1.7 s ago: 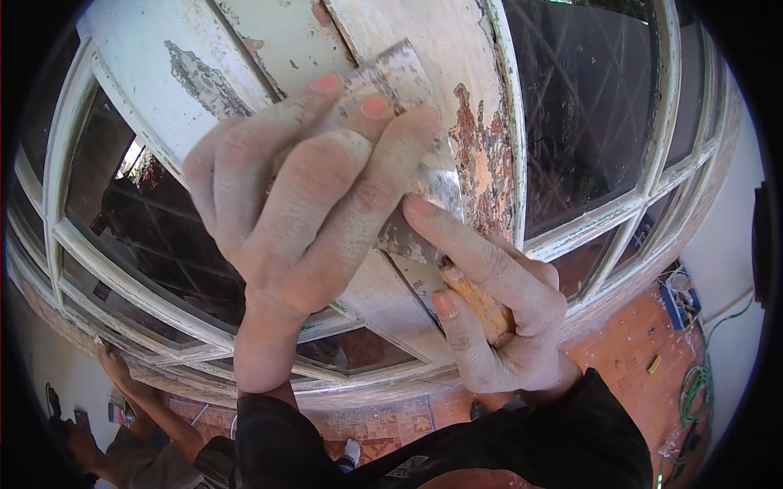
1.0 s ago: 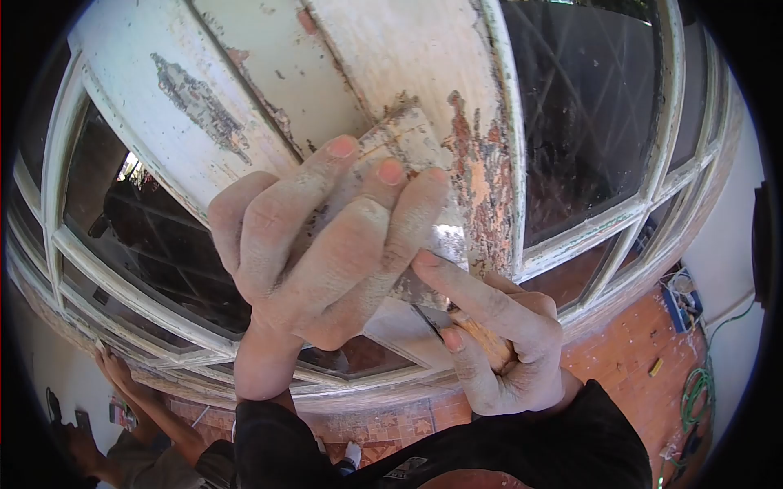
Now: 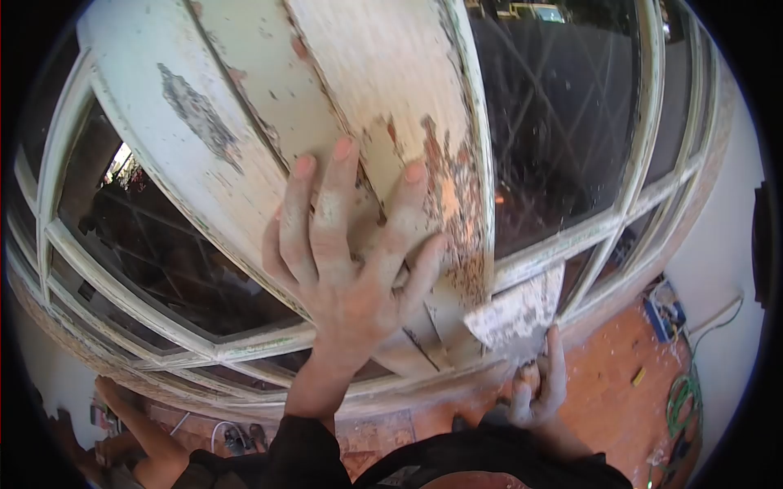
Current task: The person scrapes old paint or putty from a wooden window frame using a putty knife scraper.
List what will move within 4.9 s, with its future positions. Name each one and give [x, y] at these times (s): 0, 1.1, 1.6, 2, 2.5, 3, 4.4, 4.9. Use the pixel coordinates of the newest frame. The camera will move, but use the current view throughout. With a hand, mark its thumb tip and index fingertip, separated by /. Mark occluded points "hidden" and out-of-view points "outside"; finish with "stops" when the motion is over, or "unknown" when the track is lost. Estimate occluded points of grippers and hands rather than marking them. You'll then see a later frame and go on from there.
paint-stained putty knife with wooden handle: [520, 323] [651, 206] [625, 238] [502, 281] [429, 278] [436, 279] [400, 255] [387, 254]
left hand: [429, 233]/[409, 165] [454, 182]/[343, 148] [444, 171]/[393, 179] [483, 358]/[454, 321] [539, 349]/[482, 286] [550, 341]/[489, 304] [480, 309]/[432, 313] [417, 328]/[420, 316]
right hand: [515, 385]/[548, 329] [648, 254]/[660, 219] [622, 291]/[636, 243] [546, 353]/[558, 275] [508, 344]/[499, 258] [542, 390]/[535, 314] [504, 425]/[512, 400] [506, 404]/[476, 398]

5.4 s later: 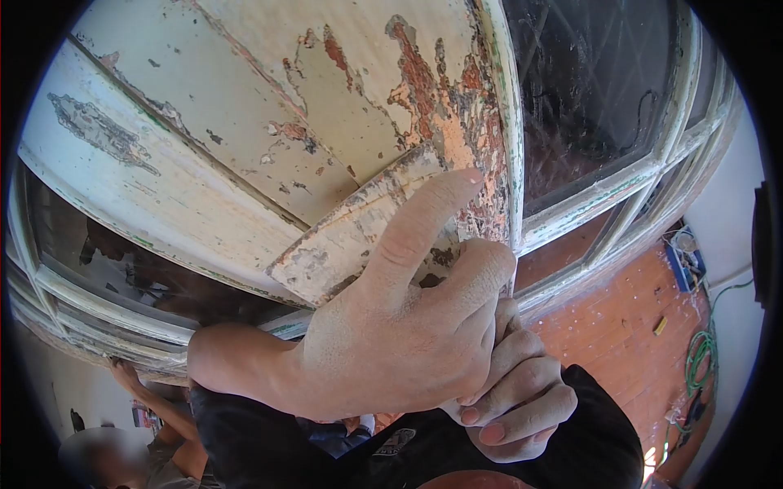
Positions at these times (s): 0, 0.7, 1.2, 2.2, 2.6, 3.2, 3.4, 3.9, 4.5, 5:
paint-stained putty knife with wooden handle: [373, 241] [375, 232] [361, 221] [314, 188] [273, 117] [310, 185] [260, 122] [277, 125] [346, 212] [377, 193]
left hand: [427, 343]/[432, 312] [425, 330]/[431, 313] [427, 328]/[430, 303] [387, 333]/[388, 287] [359, 277]/[354, 239] [419, 328]/[393, 301] [430, 309]/[394, 269] [444, 301]/[408, 262] [475, 337]/[445, 305] [543, 317]/[511, 296]
right hand: [559, 441]/[499, 429] [498, 453]/[483, 435] [502, 436]/[492, 420] [571, 423]/[482, 437] [576, 369]/[500, 397] [605, 404]/[503, 440] [655, 352]/[546, 396] [609, 352]/[519, 394] [604, 427]/[519, 427] unknown

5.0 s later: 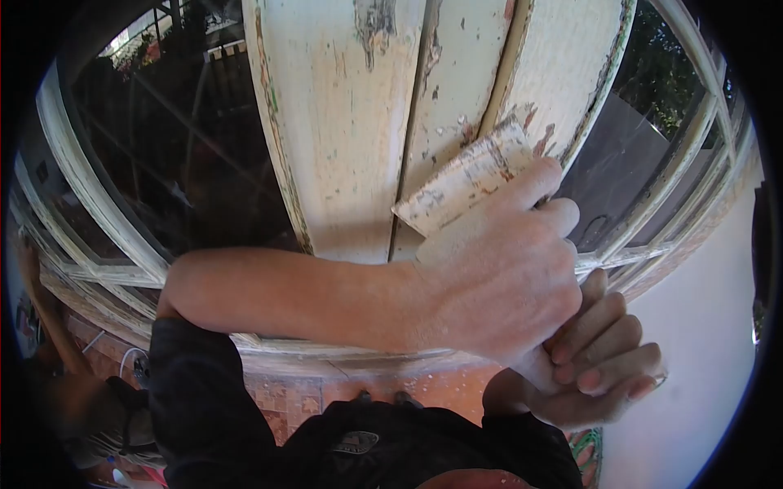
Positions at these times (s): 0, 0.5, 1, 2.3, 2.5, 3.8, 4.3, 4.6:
paint-stained putty knife with wooden handle: [475, 193] [485, 152] [421, 304] [496, 229] [499, 220] [477, 211] [474, 206] [463, 209]
left hand: [530, 308]/[510, 293] [519, 319]/[483, 272] [410, 343]/[400, 332] [543, 272]/[538, 273] [542, 273]/[538, 280] [543, 265]/[520, 248] [541, 267]/[520, 247] [531, 273]/[509, 258]
right hand: [648, 395]/[588, 379] [601, 357]/[547, 358] [434, 384]/[450, 333] [501, 328]/[523, 299] [499, 323]/[523, 292] [489, 317]/[516, 279] [485, 320]/[510, 281] [475, 330]/[496, 293]

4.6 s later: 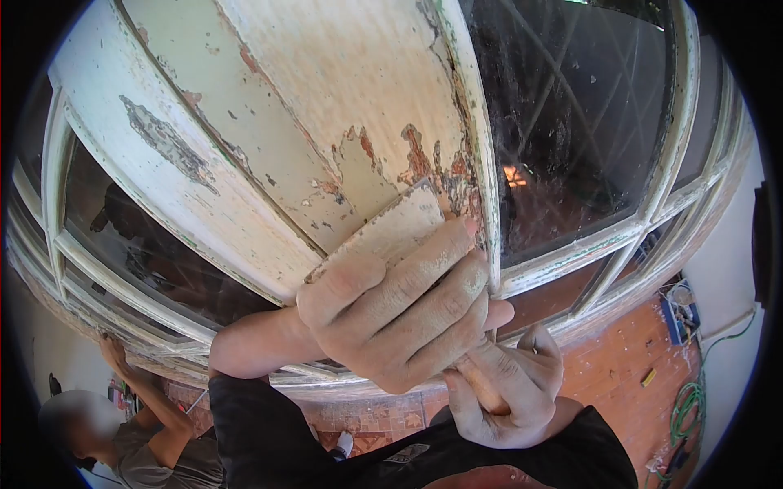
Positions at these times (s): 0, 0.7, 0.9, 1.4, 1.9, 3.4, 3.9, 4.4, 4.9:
paint-stained putty knife with wooden handle: [394, 251] [400, 247] [406, 249] [405, 250] [399, 262] [372, 239] [377, 228] [401, 249] [410, 260]
left hand: [503, 299]/[464, 290] [499, 298]/[462, 301] [504, 294]/[471, 298] [507, 282]/[469, 287] [507, 293]/[471, 298] [475, 294]/[427, 295] [489, 274]/[451, 280] [506, 277]/[470, 287] [516, 275]/[486, 285]
right hand: [446, 371]/[453, 334] [455, 381]/[468, 348] [466, 377]/[478, 344] [472, 377]/[490, 341] [477, 390]/[497, 355] [421, 376]/[429, 325] [457, 367]/[457, 313] [479, 375]/[486, 334] [494, 376]/[494, 320]

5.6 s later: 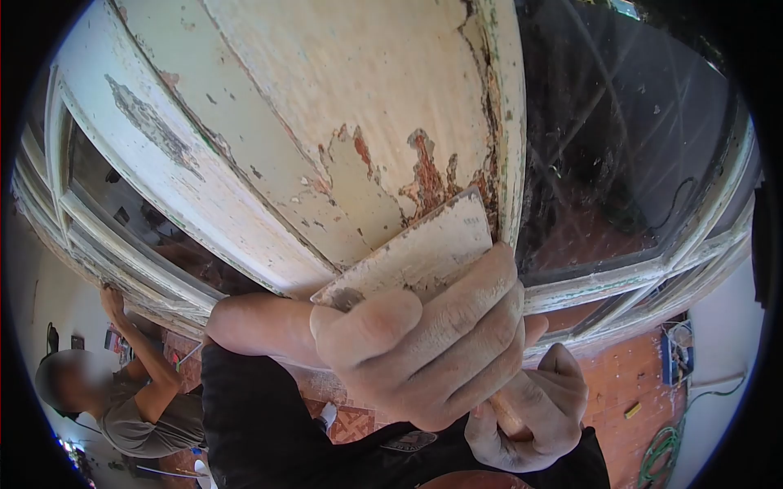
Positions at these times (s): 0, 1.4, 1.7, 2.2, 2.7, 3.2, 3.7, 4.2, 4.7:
paint-stained putty knife with wooden handle: [422, 267] [543, 339] [562, 369] [595, 384] [612, 370] [620, 364] [437, 318] [401, 310] [400, 309]
left hand: [519, 323]/[484, 319] [515, 306]/[527, 278] [408, 190]/[408, 169] [502, 321]/[494, 244] [524, 298]/[486, 242] [487, 338]/[452, 305] [406, 445]/[298, 258] [420, 395]/[300, 172] [432, 403]/[304, 177]
right hand: [462, 399]/[483, 367] [531, 404]/[564, 378] [553, 420]/[581, 396] [579, 436]/[606, 412] [592, 431]/[622, 398] [587, 432]/[625, 387] [484, 445]/[515, 346] [456, 407]/[503, 331] [473, 413]/[501, 335]

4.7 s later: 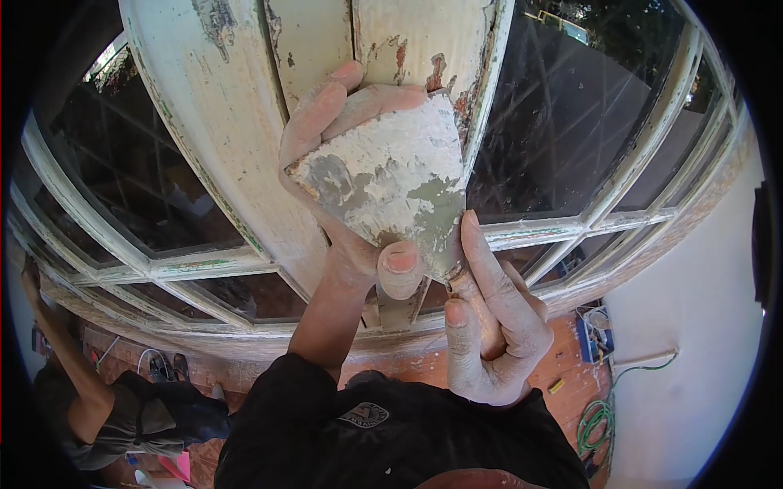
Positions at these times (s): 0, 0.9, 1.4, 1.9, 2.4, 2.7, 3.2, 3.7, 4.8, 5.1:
paint-stained putty knife with wooden handle: [398, 189] [396, 183] [393, 182] [399, 147] [386, 191] [382, 188] [377, 194] [372, 190] [379, 187] [382, 162]
left hand: [434, 274]/[337, 71] [358, 223]/[387, 137] [374, 242]/[400, 166] [420, 225]/[403, 136] [395, 198]/[397, 125] [391, 193]/[396, 125] [379, 213]/[402, 154] [375, 231]/[405, 177] [360, 226]/[396, 177] [371, 218]/[408, 168]
right hand: [455, 306]/[472, 226] [452, 304]/[469, 225] [446, 296]/[467, 216] [450, 256]/[472, 181] [433, 296]/[458, 215] [428, 295]/[454, 215] [422, 293]/[444, 216] [412, 288]/[441, 212] [426, 281]/[452, 202] [432, 263]/[460, 179]

